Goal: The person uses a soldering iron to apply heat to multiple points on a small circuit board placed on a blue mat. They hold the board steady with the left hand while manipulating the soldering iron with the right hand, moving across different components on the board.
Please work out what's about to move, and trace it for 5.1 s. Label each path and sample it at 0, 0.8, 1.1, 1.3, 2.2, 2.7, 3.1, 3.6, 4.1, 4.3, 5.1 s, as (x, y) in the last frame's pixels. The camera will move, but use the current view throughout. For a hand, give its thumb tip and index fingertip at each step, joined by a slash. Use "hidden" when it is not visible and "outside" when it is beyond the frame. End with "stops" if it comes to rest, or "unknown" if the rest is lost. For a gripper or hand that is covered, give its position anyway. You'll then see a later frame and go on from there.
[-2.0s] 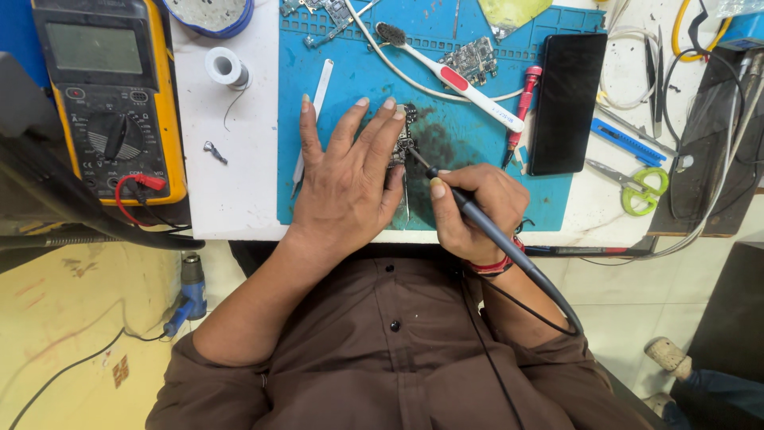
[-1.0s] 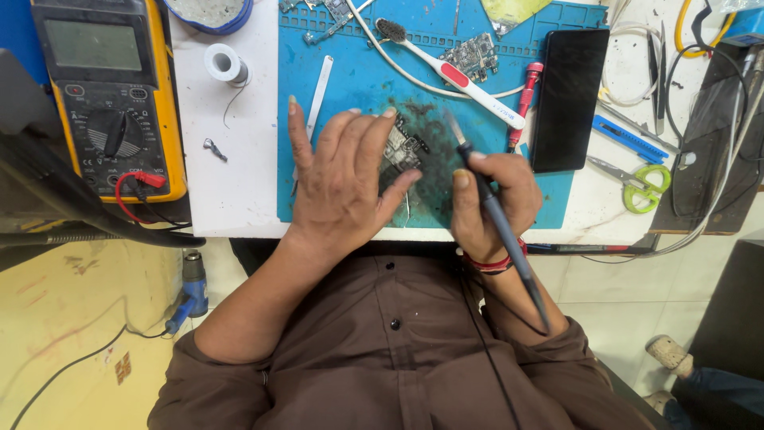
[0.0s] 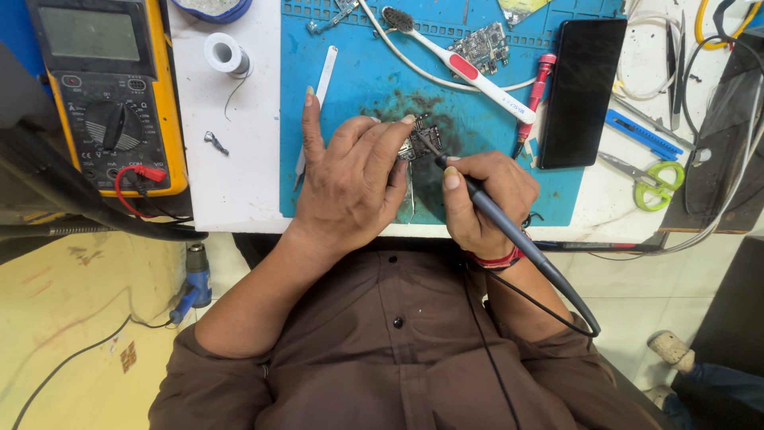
grey-blue soldering iron: (493, 211) (491, 213) (491, 213) (492, 212) (487, 216) (493, 210) (510, 204) (503, 213) stops
right hand: (450, 167)/(458, 169) (449, 168)/(456, 170) (448, 168)/(455, 170) (448, 169)/(456, 170) (444, 170)/(453, 170) (452, 165)/(464, 159) (464, 171)/(474, 161) (456, 171)/(464, 173) stops

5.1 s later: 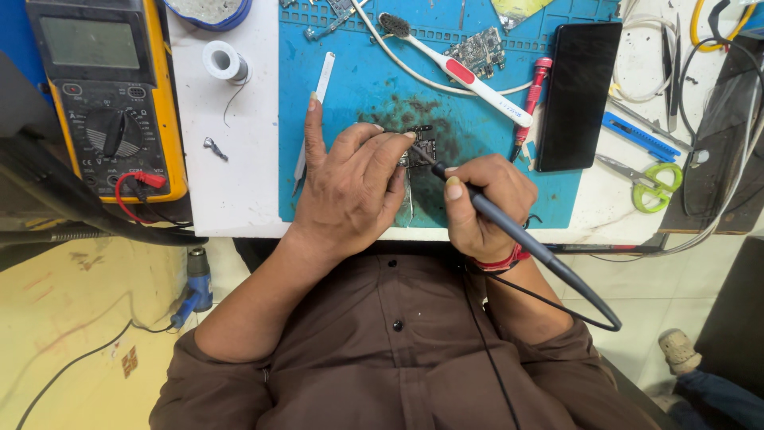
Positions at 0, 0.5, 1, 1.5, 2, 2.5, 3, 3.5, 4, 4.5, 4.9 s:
grey-blue soldering iron: (499, 216) (503, 217) (501, 217) (502, 217) (500, 217) (500, 215) (458, 196) (488, 195) (504, 219) stops
left hand: (398, 169)/(407, 132) (398, 169)/(407, 132) (397, 170)/(408, 133) (399, 170)/(408, 133) (399, 169)/(408, 134) (399, 170)/(408, 134) (395, 171)/(408, 136) (405, 171)/(393, 124) (406, 172)/(399, 120) stops
right hand: (451, 175)/(458, 177) (456, 173)/(463, 177) (456, 174)/(464, 178) (456, 172)/(463, 178) (455, 172)/(461, 176) (456, 170)/(462, 174) (429, 160)/(443, 130) (448, 164)/(469, 131) (461, 181)/(465, 180) stops

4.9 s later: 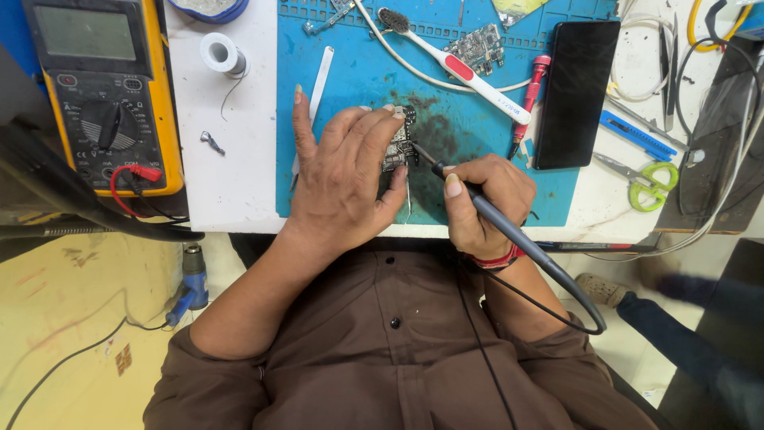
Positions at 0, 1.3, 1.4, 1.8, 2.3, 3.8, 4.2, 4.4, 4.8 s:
grey-blue soldering iron: (494, 216) (497, 217) (493, 216) (492, 216) (491, 215) (492, 220) (488, 222) (483, 222) (485, 201)
left hand: (402, 169)/(396, 117) (399, 166)/(394, 118) (398, 165)/(394, 119) (397, 165)/(396, 120) (397, 164)/(396, 120) (397, 163)/(396, 121) (393, 168)/(391, 127) (388, 165)/(386, 120) (393, 158)/(377, 115)
right hand: (453, 175)/(459, 177) (455, 180)/(463, 177) (451, 179)/(459, 180) (447, 178)/(456, 180) (446, 178)/(455, 179) (448, 182)/(457, 184) (441, 185)/(449, 185) (438, 181)/(445, 181) (449, 158)/(459, 146)

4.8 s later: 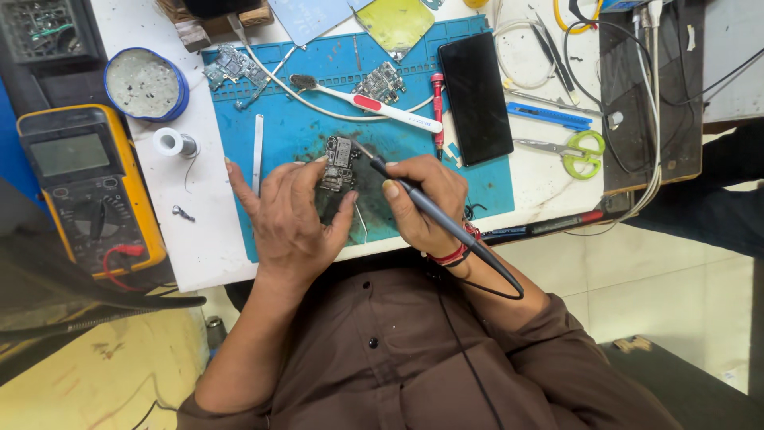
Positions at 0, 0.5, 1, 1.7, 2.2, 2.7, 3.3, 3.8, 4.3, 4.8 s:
grey-blue soldering iron: (432, 210) (438, 203) (439, 205) (452, 215) (454, 219) (457, 216) (451, 215) stops
left hand: (349, 194)/(320, 162) (352, 197)/(335, 131) (350, 198)/(324, 143) (351, 197)/(326, 144) (355, 197)/(328, 145) (358, 197)/(331, 144) (360, 198)/(334, 145) stops
right hand: (388, 181)/(395, 169) (397, 173)/(404, 157) (397, 178)/(404, 161) (404, 186)/(407, 188) (406, 190)/(411, 193) (409, 190)/(416, 195) (404, 189)/(412, 193) stops

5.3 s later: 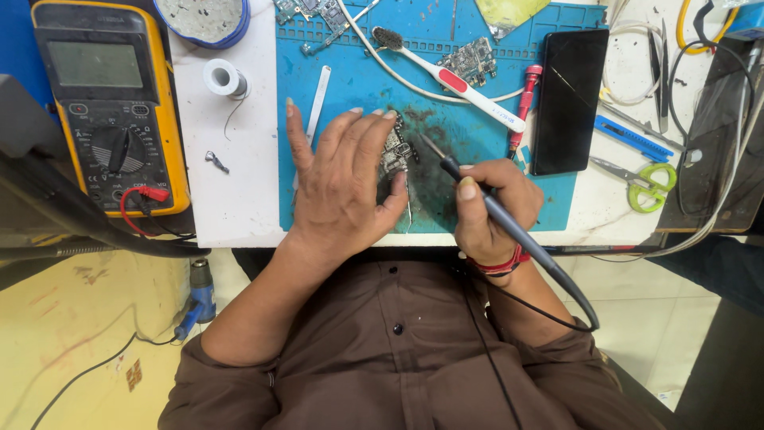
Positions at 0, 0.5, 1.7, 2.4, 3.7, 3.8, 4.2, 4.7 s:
grey-blue soldering iron: (503, 216) (501, 220) (495, 218) (505, 215) (488, 224) stops
left hand: (401, 176)/(385, 116) (401, 176)/(396, 127) (399, 176)/(402, 130) (414, 174)/(397, 126) (400, 186)/(391, 159) stops
right hand: (464, 176)/(466, 173) (457, 178)/(463, 184) (450, 176)/(456, 177) (470, 176)/(478, 167) (449, 191)/(457, 190) stops

